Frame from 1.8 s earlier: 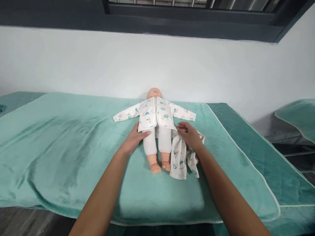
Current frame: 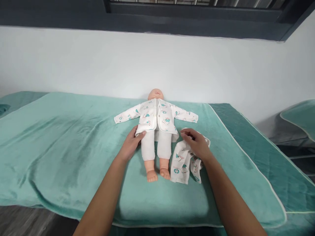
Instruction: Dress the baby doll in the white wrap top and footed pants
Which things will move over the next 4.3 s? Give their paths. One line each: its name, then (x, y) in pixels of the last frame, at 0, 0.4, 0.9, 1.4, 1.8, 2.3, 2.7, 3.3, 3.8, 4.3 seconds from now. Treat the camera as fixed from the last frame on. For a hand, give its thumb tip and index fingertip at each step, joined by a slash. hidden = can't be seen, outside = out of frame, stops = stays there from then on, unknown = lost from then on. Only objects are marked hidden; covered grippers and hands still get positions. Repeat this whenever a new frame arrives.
white patterned baby pants: (188, 159) (188, 159) (188, 159) (188, 159) (188, 159) (188, 159) (188, 159) (191, 156) (191, 169) (193, 181)
left hand: (146, 130)/(145, 124) (134, 127)/(136, 125) (125, 124)/(121, 117) (121, 121)/(119, 114) (116, 120)/(116, 114) (132, 129)/(134, 122) (139, 137)/(142, 130) (140, 140)/(141, 141) (171, 171)/(174, 168) (177, 185)/(182, 180)
right hand: (182, 134)/(181, 134) (192, 124)/(195, 120) (194, 117)/(197, 114) (197, 117)/(198, 112) (195, 118)/(195, 114) (164, 132)/(164, 125) (160, 131)/(158, 132) (199, 139)/(203, 137) (197, 145)/(199, 147) (190, 150)/(191, 152)

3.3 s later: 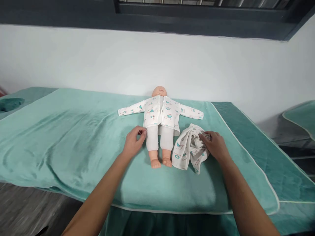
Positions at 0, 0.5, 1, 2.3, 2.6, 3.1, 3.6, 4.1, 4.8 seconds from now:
white patterned baby pants: (192, 147) (191, 152) (192, 157) hidden hidden hidden hidden hidden hidden
left hand: (145, 133)/(146, 133) (174, 159)/(176, 157) (179, 171)/(183, 168) (98, 136)/(98, 129) (95, 134)/(102, 121) (155, 169)/(145, 121) unknown
right hand: (200, 134)/(204, 133) (197, 138)/(199, 141) (191, 144)/(192, 145) (164, 179)/(157, 169) (167, 158)/(165, 148) (143, 121)/(161, 132) unknown

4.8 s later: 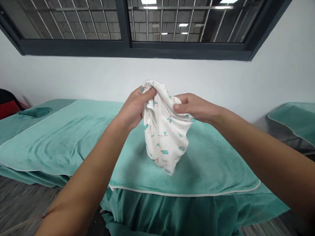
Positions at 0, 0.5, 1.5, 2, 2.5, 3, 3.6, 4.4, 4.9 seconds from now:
white patterned baby pants: (165, 126) (165, 126) (163, 125) (161, 139) (167, 154) (169, 154) (167, 145) (164, 134) (161, 131)
left hand: (161, 85)/(159, 89) (169, 115)/(170, 110) (162, 96)/(174, 104) (169, 117)/(169, 117) (171, 143)/(170, 143) (174, 142)/(174, 143) (174, 131)/(175, 132) (172, 116)/(171, 116) (167, 111)/(162, 115)
right hand: (171, 101)/(168, 108) (182, 78)/(169, 94) (174, 98)/(162, 101) (169, 123)/(164, 124) (172, 149)/(172, 150) (173, 148)/(170, 144) (177, 133)/(174, 130) (176, 125)/(176, 124) (168, 119)/(167, 119)

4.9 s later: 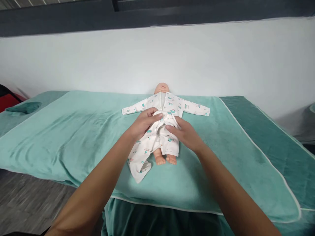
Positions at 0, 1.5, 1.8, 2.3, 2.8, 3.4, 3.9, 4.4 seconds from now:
white patterned baby pants: (155, 141) (154, 143) (157, 144) (155, 140) (159, 138) (161, 161) (156, 165) (158, 155)
left hand: (165, 114)/(158, 116) (156, 119)/(153, 117) (160, 121)/(163, 123) (158, 114)/(160, 117) (153, 118)/(159, 118) (157, 158)/(159, 149) (146, 160)/(147, 165) (144, 147)/(146, 153)
right hand: (166, 125)/(165, 122) (157, 128)/(158, 125) (161, 120)/(161, 119) (157, 138)/(156, 133) (157, 126)/(156, 123) (159, 142)/(161, 143) (159, 145)/(160, 145) (161, 139)/(158, 139)

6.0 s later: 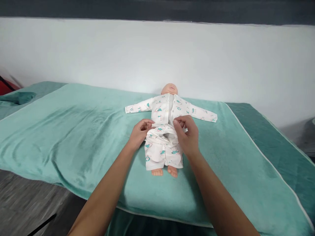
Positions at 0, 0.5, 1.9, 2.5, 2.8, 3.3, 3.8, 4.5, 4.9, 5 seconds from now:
left hand: (155, 128)/(154, 124) (159, 128)/(164, 121) (134, 113)/(133, 109) (146, 98)/(144, 101) (139, 101)/(138, 101) (139, 109)/(136, 111) (133, 109)/(130, 113) (150, 117)/(150, 118) (149, 131)/(146, 131) (150, 132)/(147, 133)
right hand: (176, 121)/(175, 123) (172, 124)/(174, 124) (198, 117)/(197, 111) (184, 105)/(183, 101) (189, 107)/(188, 102) (198, 109)/(199, 107) (203, 110)/(203, 111) (187, 115)/(183, 114) (179, 130)/(177, 121) (180, 134)/(176, 126)

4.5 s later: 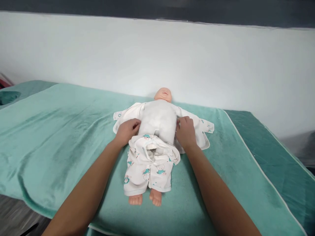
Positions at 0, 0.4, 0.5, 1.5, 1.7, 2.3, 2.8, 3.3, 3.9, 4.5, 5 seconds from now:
left hand: (139, 125)/(140, 125) (136, 140)/(133, 141) (137, 142)/(134, 143) (137, 135)/(136, 138) (139, 143)/(139, 142) (139, 146)/(133, 146) (138, 129)/(135, 131) (139, 136)/(138, 136) (139, 148)/(139, 139) (140, 149)/(146, 137) (140, 150)/(145, 137)
right hand: (180, 124)/(176, 122) (170, 141)/(169, 130) (171, 146)/(167, 135) (174, 149)/(174, 150) (171, 155)/(173, 153) (174, 143)/(175, 146) (175, 134)/(178, 137) (171, 149)/(171, 146) (168, 145)/(169, 147) (168, 145)/(165, 153) (168, 146)/(164, 153)

